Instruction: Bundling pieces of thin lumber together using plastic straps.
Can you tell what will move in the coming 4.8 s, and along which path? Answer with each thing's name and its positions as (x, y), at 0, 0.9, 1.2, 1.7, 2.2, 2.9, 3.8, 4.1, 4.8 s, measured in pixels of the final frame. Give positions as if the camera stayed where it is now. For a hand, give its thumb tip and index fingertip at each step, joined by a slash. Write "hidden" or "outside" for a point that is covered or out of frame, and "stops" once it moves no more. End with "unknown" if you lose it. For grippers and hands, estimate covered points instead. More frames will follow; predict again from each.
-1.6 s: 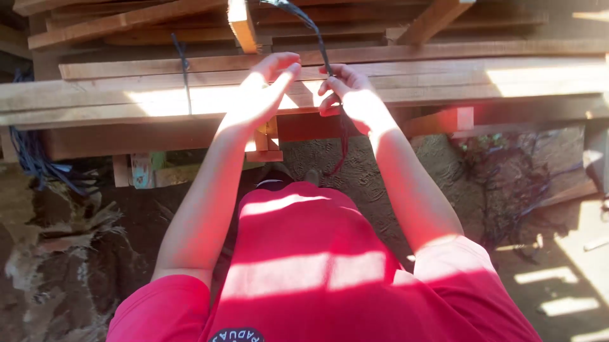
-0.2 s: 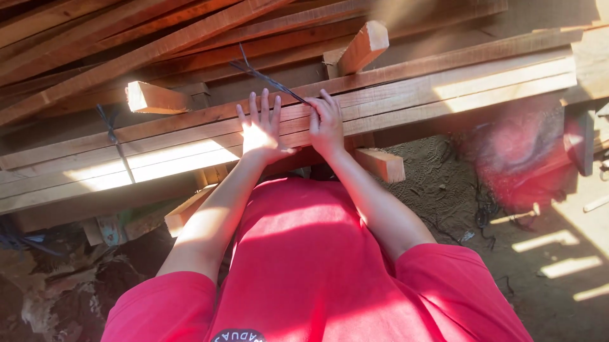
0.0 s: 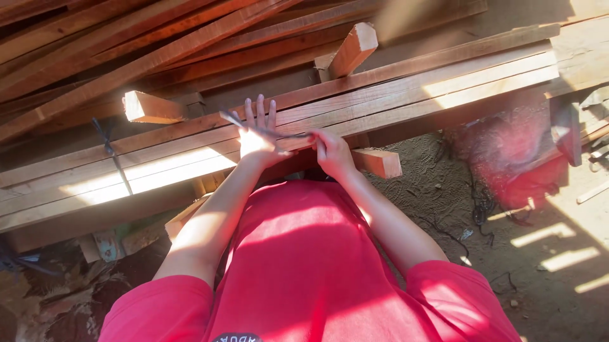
black plastic strap: (276, 135) hidden hidden (273, 90) (282, 71) (280, 87) (280, 81) (281, 74) (298, 129)
left hand: (289, 152)/(273, 101) (284, 96)/(276, 107) (288, 90)/(276, 100) (289, 102)/(283, 107) (288, 88)/(282, 99) (285, 91)/(282, 101) (285, 87)/(291, 95) (286, 85)/(287, 99) (290, 96)/(289, 110)
right hand: (318, 138)/(307, 135) (308, 145)/(305, 149) (306, 145)/(304, 146) (303, 151)/(302, 156) (299, 155)/(305, 168) (299, 126)/(299, 157) (297, 130)/(300, 162) (303, 140)/(312, 153) (309, 87)/(301, 97)

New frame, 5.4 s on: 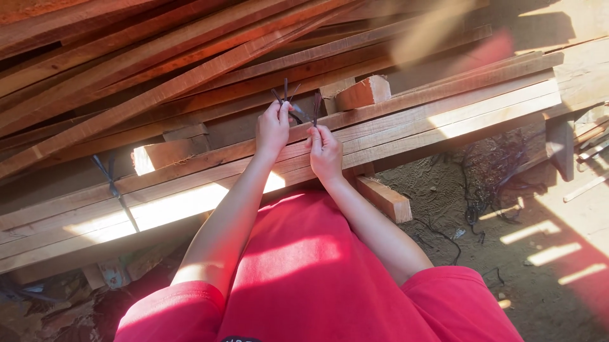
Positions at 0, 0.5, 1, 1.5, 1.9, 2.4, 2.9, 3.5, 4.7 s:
black plastic strap: (304, 116) (315, 149) (309, 145) (296, 111) (302, 125) (291, 103) (299, 112) (288, 112) (307, 143)
left hand: (287, 105)/(293, 113) (289, 113)/(293, 121) (295, 113)/(297, 121) (294, 114)/(294, 117) (302, 108)/(301, 116) (303, 106)/(298, 123) (301, 113)/(301, 123) (299, 118)/(299, 117) (303, 112)/(300, 114)
right hand: (313, 130)/(305, 133) (302, 96)/(300, 98) (307, 102)/(301, 96) (303, 116)/(303, 118) (296, 123)/(297, 122) (302, 110)/(302, 117) (304, 108)/(303, 115) (300, 121)/(295, 112) (301, 131)/(296, 128)

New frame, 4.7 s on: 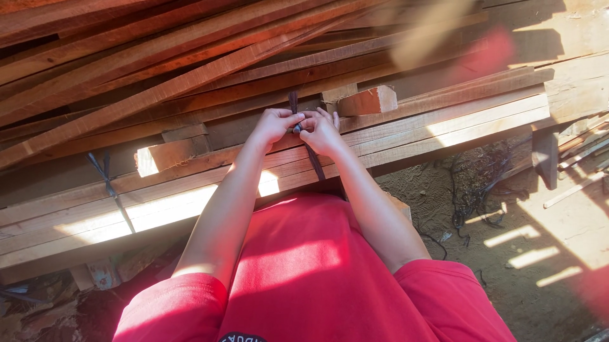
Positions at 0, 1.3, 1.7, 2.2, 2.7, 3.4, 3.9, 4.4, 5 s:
black plastic strap: (308, 147) (301, 127) (303, 125) (302, 125) (301, 125) (303, 126) (303, 134) (303, 133) (303, 126)
left hand: (305, 117)/(302, 118) (300, 106)/(297, 115) (300, 115)/(300, 123) (305, 112)/(307, 117) (296, 102)/(302, 119) stops
right hand: (303, 136)/(297, 132) (301, 140)/(305, 145) (303, 136)/(305, 139) (302, 137)/(302, 144) (302, 137)/(303, 140) (304, 140)/(305, 141) (306, 132)/(310, 119) (299, 142)/(311, 146) (302, 133)/(303, 145)

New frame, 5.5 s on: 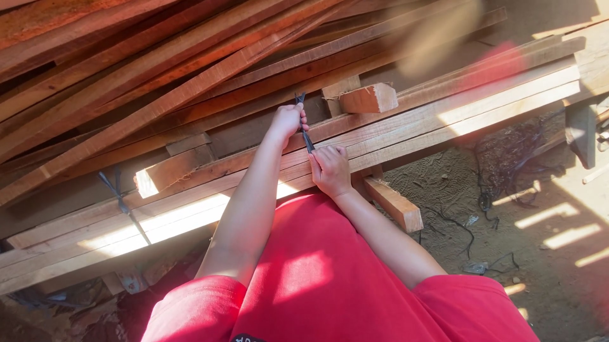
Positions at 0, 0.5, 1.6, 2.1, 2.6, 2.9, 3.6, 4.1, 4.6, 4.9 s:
black plastic strap: (308, 142) (302, 118) (303, 123) (308, 120) (312, 131) (311, 125) (323, 173) (304, 128) stops
left hand: (300, 104)/(306, 116) (298, 106)/(303, 118) (296, 109)/(301, 120) (300, 129)/(310, 120) (305, 134)/(308, 122) (303, 129)/(303, 126) stops
right hand: (307, 154)/(309, 156) (306, 131)/(301, 145) (298, 129)/(302, 122) (301, 123)/(306, 132) (305, 126)/(308, 134) (299, 133)/(308, 128) (305, 132)/(306, 131) (305, 132)/(306, 132) (291, 140)/(305, 134) (307, 133)/(311, 130)

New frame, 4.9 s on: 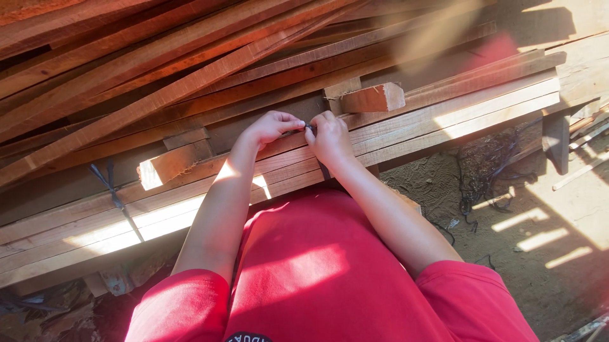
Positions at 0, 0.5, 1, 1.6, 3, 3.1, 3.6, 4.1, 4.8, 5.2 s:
black plastic strap: (310, 128) (308, 129) (309, 129) (307, 125) (310, 134) (310, 134) (310, 134) (310, 134) (330, 177) (332, 203)
bundle of thin lumber: (285, 163) (285, 163) (285, 163) (285, 163) (285, 163) (289, 163) (279, 169) (264, 171) (277, 186) (279, 181)
left hand: (302, 126)/(302, 128) (303, 126)/(300, 127) (307, 116)/(301, 120) (308, 115)/(305, 118) (286, 148)/(275, 137) (287, 148)/(275, 138) (300, 200)/(283, 180) (258, 206)/(251, 208) (255, 216)/(254, 209) (265, 220)/(258, 216)
right hand: (309, 131)/(313, 128) (308, 141)/(313, 146) (299, 139)/(315, 146) (306, 137)/(311, 144) (306, 145)/(315, 152) (307, 145)/(315, 153) (277, 167)/(287, 144) (256, 180)/(277, 149) (275, 207)/(277, 168) (281, 216)/(281, 166)

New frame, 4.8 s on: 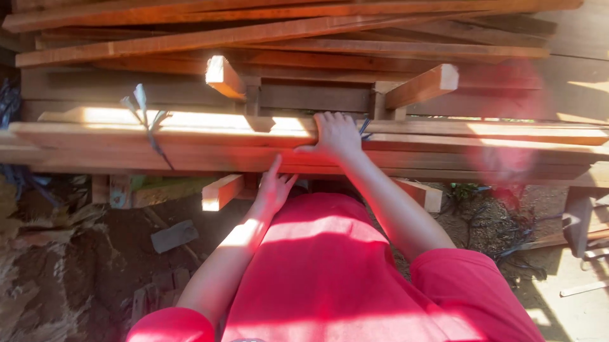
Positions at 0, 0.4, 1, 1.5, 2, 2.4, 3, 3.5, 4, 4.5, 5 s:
black plastic strap: (364, 133) (357, 159) (388, 133) (397, 123) (386, 123) hidden hidden hidden hidden hidden hidden
bundle of thin lumber: (304, 145) (306, 146) (303, 132) (312, 123) (313, 121) (315, 122) (321, 116) (332, 117) (327, 118) (327, 115) (321, 117)
left hand: (282, 153)/(277, 158) (281, 175)/(276, 169) (299, 167)/(299, 151) (311, 151)/(310, 136) (294, 150)/(297, 145) (298, 140)/(299, 135) (349, 160)/(350, 160) (317, 138)/(318, 100) (316, 139)/(320, 93) (312, 133)/(317, 102) (280, 145)/(295, 147)
right hand: (303, 150)/(316, 118) (306, 158)/(319, 120) (322, 148)/(329, 114) (337, 140)/(339, 102) (323, 144)/(331, 111) (329, 142)/(336, 96) (338, 142)/(341, 99) (343, 136)/(352, 106) (341, 139)/(351, 104) (344, 134)/(352, 105) (329, 135)/(332, 96)

